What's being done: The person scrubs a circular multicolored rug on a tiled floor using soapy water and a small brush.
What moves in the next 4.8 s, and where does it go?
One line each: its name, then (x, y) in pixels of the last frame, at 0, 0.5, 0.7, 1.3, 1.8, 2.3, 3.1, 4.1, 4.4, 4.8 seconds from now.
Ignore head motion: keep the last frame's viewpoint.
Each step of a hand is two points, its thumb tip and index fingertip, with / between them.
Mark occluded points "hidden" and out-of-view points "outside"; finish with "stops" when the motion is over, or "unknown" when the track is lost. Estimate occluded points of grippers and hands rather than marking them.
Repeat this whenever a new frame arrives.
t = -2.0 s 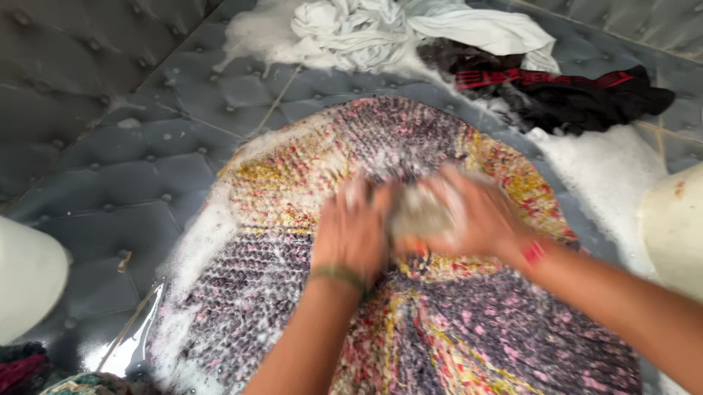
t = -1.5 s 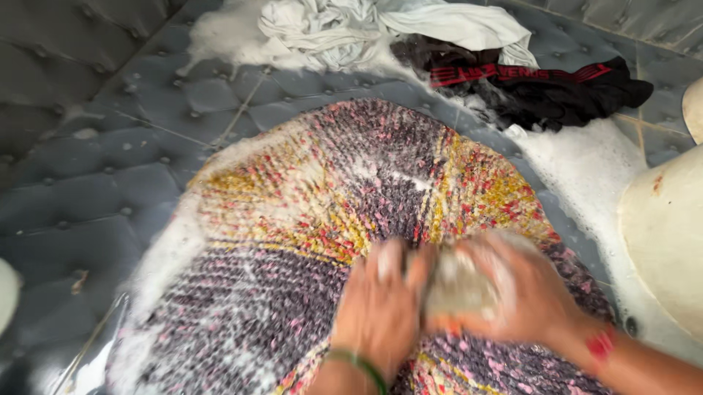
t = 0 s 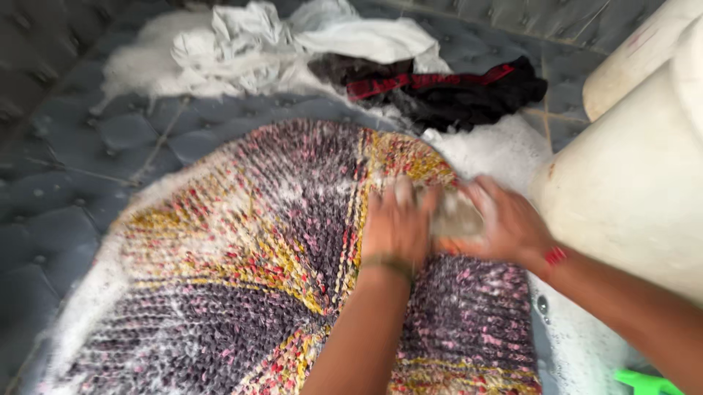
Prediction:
small scrub brush: (455, 215) (433, 343) (409, 234) (360, 275) outside (235, 347) outside (178, 295) (183, 312) (188, 326)
left hand: (433, 228)/(430, 184) (408, 379)/(394, 301) (383, 251)/(368, 208) (345, 303)/(318, 245) outside/(248, 351) (200, 386)/(164, 328) outside (188, 337)/(123, 264) (185, 363)/(129, 288) (210, 378)/(115, 296)
right hand: (443, 248)/(461, 184) (427, 381)/(433, 304) (399, 269)/(405, 199) (361, 311)/(358, 237) outside/(286, 352) outside/(220, 312) outside (192, 350)/(183, 251) (190, 363)/(182, 244) (204, 380)/(184, 265)

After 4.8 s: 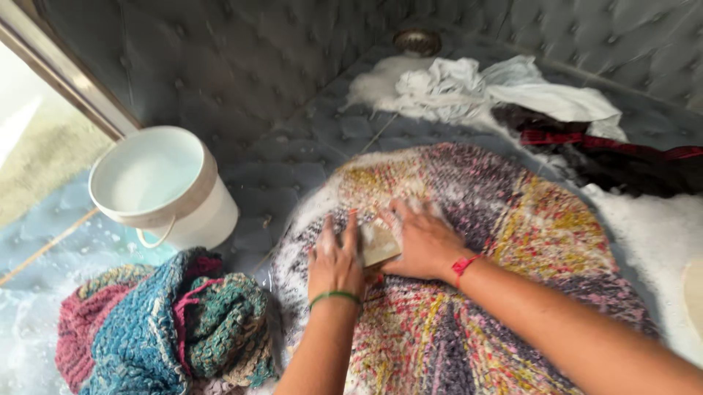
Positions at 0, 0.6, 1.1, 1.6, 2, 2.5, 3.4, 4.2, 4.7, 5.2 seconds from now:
small scrub brush: (379, 242) (448, 284) (487, 385) (525, 318) (504, 294) (606, 294) (452, 275) (391, 240) (364, 214) (385, 192)
left hand: (379, 279)/(352, 209) (373, 348)/(359, 288) (344, 370)/(354, 328) (466, 335)/(455, 277) (458, 328)/(448, 273) (454, 325)/(445, 275) (421, 313)/(390, 258) (386, 305)/(380, 292) (387, 309)/(375, 298) (399, 310)/(376, 301)
right hand: (379, 276)/(385, 208) (458, 319)/(472, 257) outside/(524, 361) (529, 351)/(529, 298) (509, 330)/(521, 275) (624, 344)/(606, 256) (431, 298)/(460, 242) (382, 260)/(376, 225) (353, 230)/(348, 199) (372, 204)/(386, 181)

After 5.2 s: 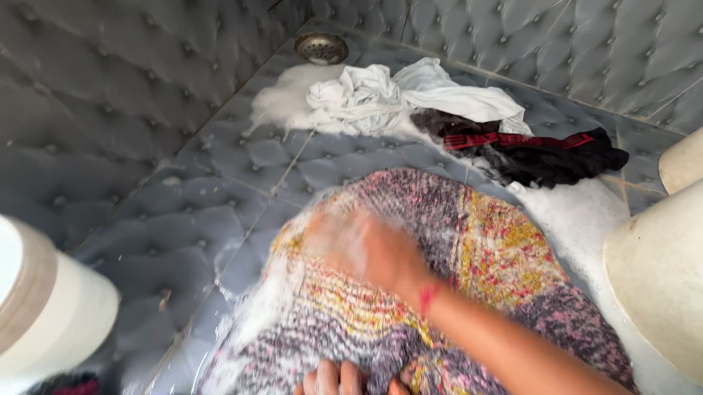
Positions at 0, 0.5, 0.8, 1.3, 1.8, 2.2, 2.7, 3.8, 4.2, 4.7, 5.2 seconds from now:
small scrub brush: (338, 239) (388, 256) (341, 312) (332, 283) (401, 324) (324, 338) (320, 311) (437, 240) (492, 313) (480, 267) (364, 299)
left hand: (380, 375)/(350, 373) (400, 394)/(358, 382) (398, 388)/(354, 371) (388, 383)/(360, 376) (369, 383)/(339, 340) (346, 387)/(294, 333) (344, 384)/(294, 335) (342, 375)/(295, 330) (343, 374)/(293, 327) outside (339, 362)/(305, 308)
right hand: (325, 259)/(337, 224) (371, 279)/(404, 243) (336, 344)/(343, 291) (323, 314)/(320, 271) (397, 354)/(395, 298) (334, 383)/(321, 331) (325, 340)/(323, 301) (421, 265)/(431, 230) (471, 338)/(498, 289) (477, 297)/(489, 243) (367, 335)/(381, 297)

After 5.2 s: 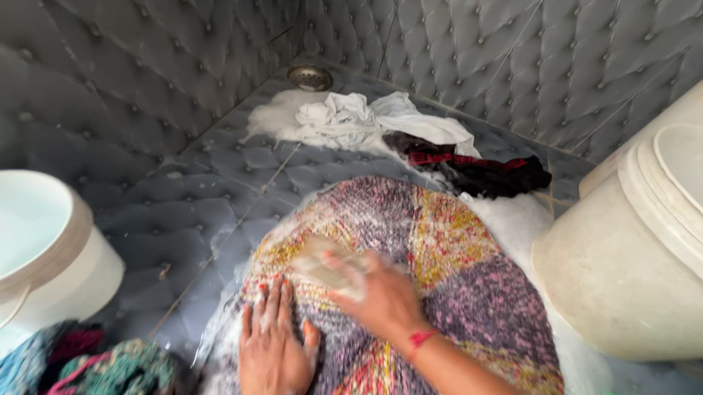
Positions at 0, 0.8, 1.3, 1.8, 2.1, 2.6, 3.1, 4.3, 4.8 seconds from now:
small scrub brush: (333, 269) (379, 205) (441, 218) (445, 248) (432, 245) (474, 233) (454, 208) (458, 229) (437, 267)
left hand: (310, 319)/(284, 274) (309, 307)/(280, 262) (313, 304)/(284, 261) (299, 311)/(264, 271) (295, 340)/(255, 307) (368, 312)/(336, 264) (357, 313)/(349, 268) (350, 293)/(330, 259) (357, 307)/(327, 263)
right hand: (334, 297)/(346, 269) (370, 227)/(389, 224) (431, 234)/(449, 214) (437, 272)/(448, 234) (423, 268)/(437, 234) (464, 252)/(476, 223) (443, 228)/(454, 202) (445, 254)/(458, 221) (429, 300)/(428, 270)

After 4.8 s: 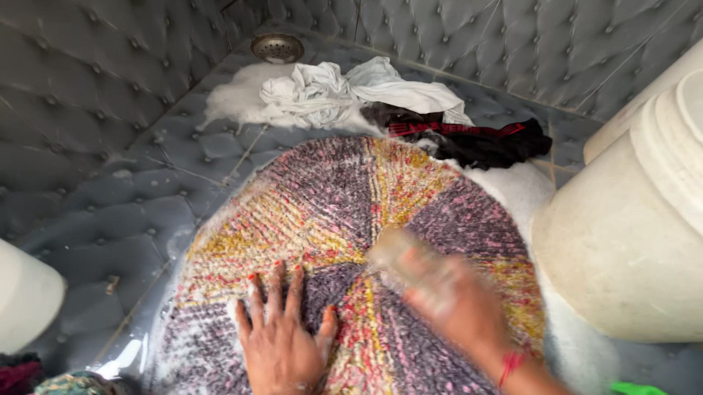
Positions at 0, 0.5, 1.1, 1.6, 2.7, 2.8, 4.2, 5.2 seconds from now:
small scrub brush: (413, 271) (353, 329) (562, 343) (553, 353) stops
round multicolored rug: (368, 263) (368, 263) (368, 263) (368, 263) (379, 267) (385, 259) (340, 243) (337, 226)
left hand: (330, 311)/(294, 263) (318, 324)/(294, 275) (309, 346)/(284, 295) outside/(323, 337) (323, 304)/(322, 280) (314, 292)/(314, 262) outside (232, 191)/(242, 158)
right hand: (414, 296)/(413, 262) (356, 362)/(354, 304) (537, 360)/(590, 324) outside/(450, 338) (444, 327)/(428, 291) (480, 306)/(454, 273) (483, 86)/(469, 66) (410, 221)/(394, 204)

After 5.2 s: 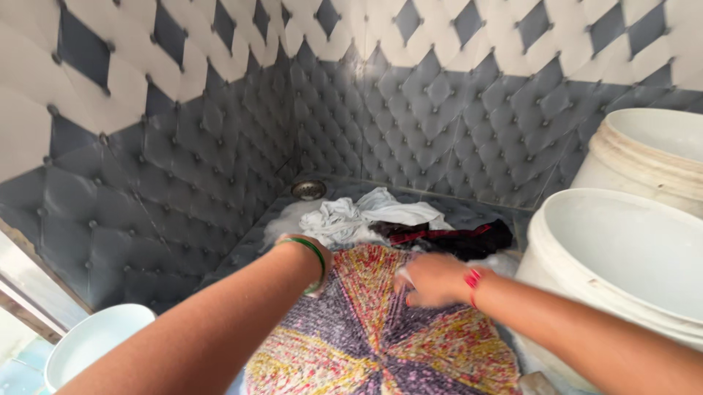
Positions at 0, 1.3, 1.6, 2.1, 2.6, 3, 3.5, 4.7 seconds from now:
small scrub brush: (538, 385) (538, 385) (538, 385) (535, 392) (379, 365) (350, 389) (346, 391) (454, 382)
left hand: (307, 292)/(309, 271) (341, 333)/(339, 302) (359, 370)/(367, 334) (361, 376)/(368, 342) (346, 361)/(349, 328) (341, 358)/(343, 327) (341, 358)/(345, 325) (368, 391)/(367, 356)
right hand: (412, 302)/(401, 291) (394, 365)/(401, 326) (474, 375)/(500, 338) (509, 365)/(542, 336) (372, 379)/(379, 339) (366, 382)/(379, 356) outside/(358, 362) (434, 387)/(471, 361)

